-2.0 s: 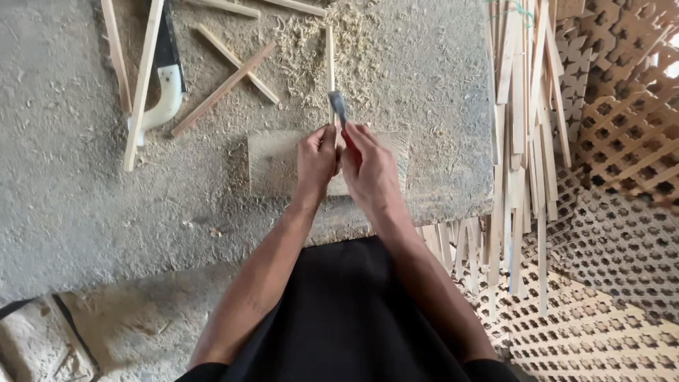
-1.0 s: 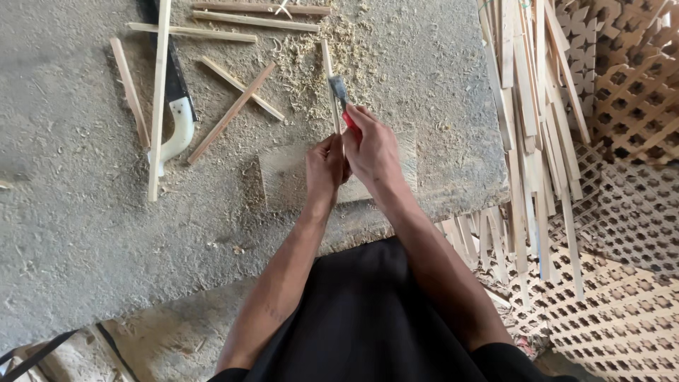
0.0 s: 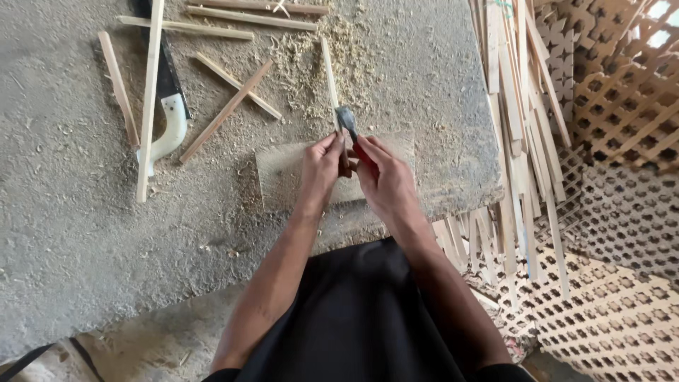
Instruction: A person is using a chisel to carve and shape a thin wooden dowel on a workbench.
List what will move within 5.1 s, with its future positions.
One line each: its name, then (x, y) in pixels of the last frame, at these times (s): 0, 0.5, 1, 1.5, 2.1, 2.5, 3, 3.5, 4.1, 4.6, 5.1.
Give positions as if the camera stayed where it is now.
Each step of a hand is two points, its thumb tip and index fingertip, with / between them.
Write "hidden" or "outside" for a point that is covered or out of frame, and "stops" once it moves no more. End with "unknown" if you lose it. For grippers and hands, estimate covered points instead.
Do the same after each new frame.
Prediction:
red-handled chisel: (359, 144) (355, 141) (351, 135) (351, 135) (353, 141) (353, 139) (351, 132) (351, 120) (351, 129) (352, 129) (345, 100)
left hand: (343, 136)/(353, 136) (341, 137)/(340, 129) (341, 133)/(341, 124) (338, 133)/(346, 131) (338, 133)/(335, 125) (340, 135)/(336, 128) (340, 133)/(339, 125) (343, 136)/(339, 127) (344, 135)/(340, 128) (341, 134)/(343, 128) (336, 135)/(347, 134)
right hand: (361, 164)/(356, 136) (359, 160)/(354, 134) (353, 154)/(348, 127) (356, 156)/(351, 129) (352, 153)/(348, 135) (353, 151)/(351, 134) (350, 142)/(347, 125) (355, 130)/(351, 114) (354, 143)/(349, 124) (357, 141)/(351, 123) (350, 109)/(340, 94)

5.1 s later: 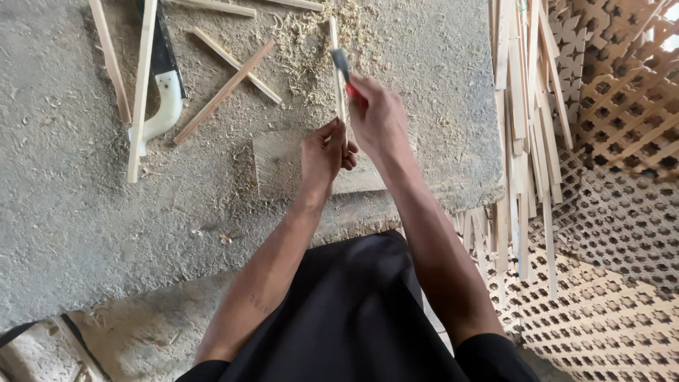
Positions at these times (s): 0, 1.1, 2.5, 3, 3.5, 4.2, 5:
red-handled chisel: (350, 88) (351, 102) (356, 122) (358, 124) (363, 117) (356, 119) (376, 156)
thin pale wooden dowel: (338, 83) (339, 83) (342, 85) (342, 85) (341, 83) (339, 84) (324, 85)
left hand: (338, 124)/(349, 124) (341, 127)/(349, 124) (346, 126)/(351, 120) (346, 128)/(349, 120) (345, 123)/(345, 117) (342, 125)/(344, 123) (322, 140)/(318, 117)
right hand: (354, 97)/(344, 81) (356, 114)/(352, 97) (360, 137)/(355, 114) (359, 140)/(353, 117) (364, 128)/(356, 107) (357, 122)/(348, 107) (374, 187)/(376, 149)

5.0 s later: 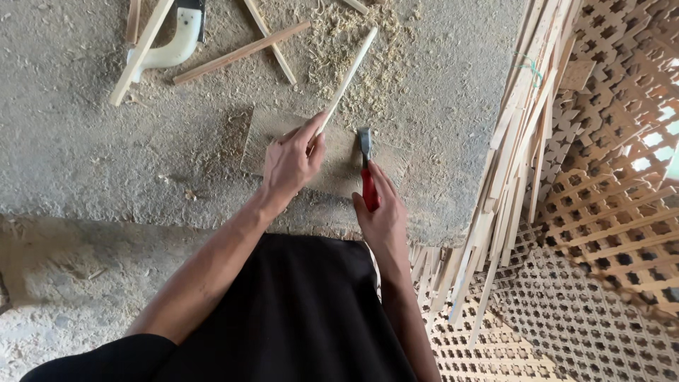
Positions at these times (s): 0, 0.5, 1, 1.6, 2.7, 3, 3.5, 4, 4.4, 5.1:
red-handled chisel: (367, 170) (348, 140) (346, 138) (347, 133) (346, 126) (348, 128) (348, 128) (348, 126) (351, 123) (353, 115)
left hand: (323, 135)/(326, 113) (336, 138)/(334, 131) (338, 135)/(333, 125) (336, 135)/(334, 129) (336, 135)/(332, 126) (335, 137)/(333, 128) (333, 134)/(335, 122) (335, 134)/(332, 128) (333, 136)/(333, 128) (332, 139)/(337, 121)
right hand: (355, 198)/(369, 163) (344, 166)/(354, 137) (339, 158)/(348, 131) (338, 154)/(348, 125) (338, 148)/(347, 123) (342, 144)/(350, 122) (343, 145)/(349, 120) (343, 142)/(350, 119) (344, 140)/(351, 113) (348, 126)/(354, 101)

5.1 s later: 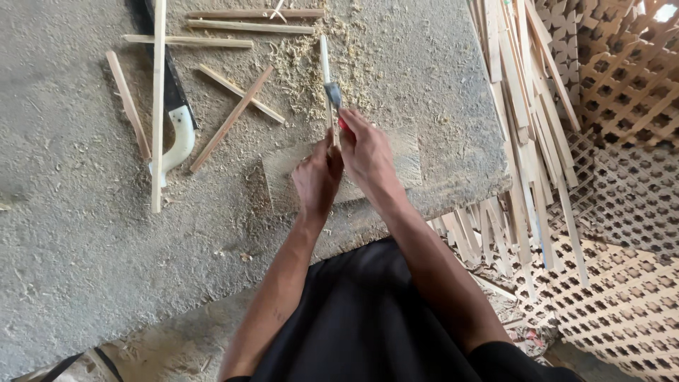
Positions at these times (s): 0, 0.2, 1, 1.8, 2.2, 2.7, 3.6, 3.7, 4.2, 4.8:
red-handled chisel: (342, 120) (339, 117) (344, 129) (339, 120) (338, 115) (341, 111) (397, 194) (397, 193) (404, 190) (386, 172)
thin pale wooden dowel: (329, 97) (326, 95) (331, 95) (330, 97) (327, 94) (329, 94) (332, 105) (332, 105) (326, 107) (322, 81)
left hand: (337, 150)/(333, 133) (334, 148)/(332, 136) (334, 149)/(332, 138) (335, 148)/(331, 134) (334, 147)/(332, 132) (334, 147)/(331, 133) (309, 60)/(337, 38) (313, 54)/(324, 60) (290, 63)/(329, 56) (315, 118)/(311, 127)
right hand: (342, 131)/(337, 108) (340, 131)/(336, 107) (347, 145)/(340, 123) (341, 133)/(336, 111) (341, 126)/(336, 104) (344, 124)/(338, 101) (398, 209)/(396, 186) (400, 211)/(400, 187) (405, 209)/(403, 179) (387, 197)/(390, 168)

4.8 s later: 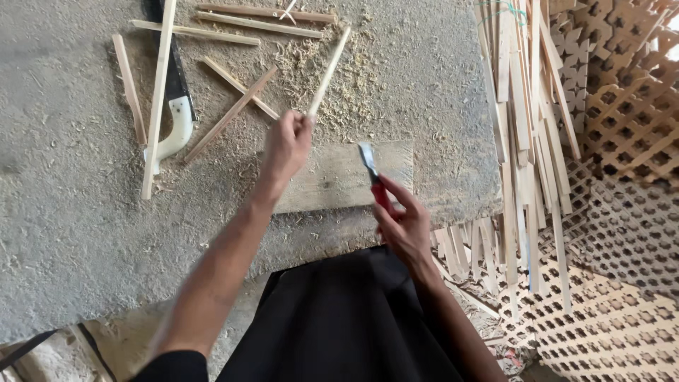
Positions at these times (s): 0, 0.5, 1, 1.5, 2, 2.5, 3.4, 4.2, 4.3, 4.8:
red-handled chisel: (377, 183) (343, 165) (340, 157) (340, 155) (341, 156) (340, 145) (339, 151) (342, 154) stops
thin pale wooden dowel: (324, 85) (331, 94) (332, 93) (330, 92) (331, 93) (331, 90) (330, 93) stops
left hand: (313, 121)/(309, 129) (323, 148)/(332, 158) (323, 146)/(334, 160) (325, 144)/(337, 159) (328, 149)/(333, 154) (330, 143)/(338, 158) (325, 147)/(338, 150) (328, 147)/(336, 162) (328, 146)/(336, 160) (329, 149)/(335, 151)
right hand: (375, 208)/(381, 180) (343, 180)/(344, 157) (341, 174)/(340, 151) (341, 173)/(340, 147) (342, 172)/(342, 149) (344, 161)/(341, 138) (341, 169)/(338, 143) stops

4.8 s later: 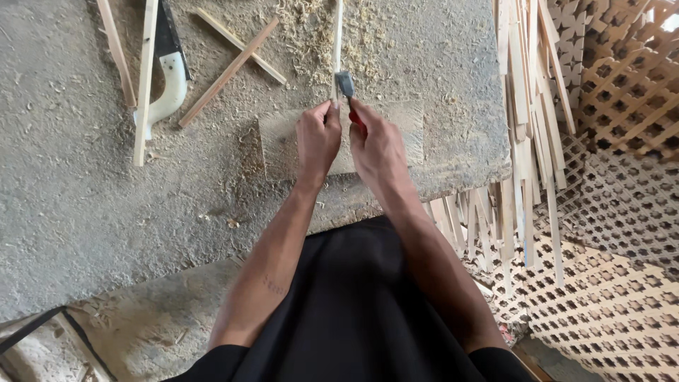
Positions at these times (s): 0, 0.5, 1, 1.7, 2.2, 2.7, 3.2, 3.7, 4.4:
red-handled chisel: (353, 111) (350, 103) (352, 112) (359, 105) (380, 124) (381, 131) (390, 126) (395, 133) (379, 113)
left hand: (336, 110)/(341, 114) (336, 106)/(343, 119) (335, 109)/(342, 113) (327, 117)/(332, 133) (332, 105)/(339, 107) (341, 108)/(340, 101) (339, 112)/(335, 100) (330, 59)/(353, 36) (359, 116)/(350, 137)
right hand: (355, 129)/(351, 100) (352, 119)/(350, 93) (354, 128)/(350, 102) (358, 115)/(353, 102) (379, 153)/(382, 117) (387, 154)/(381, 123) (394, 155)/(395, 121) (395, 162)/(400, 125) (390, 142)/(381, 104)

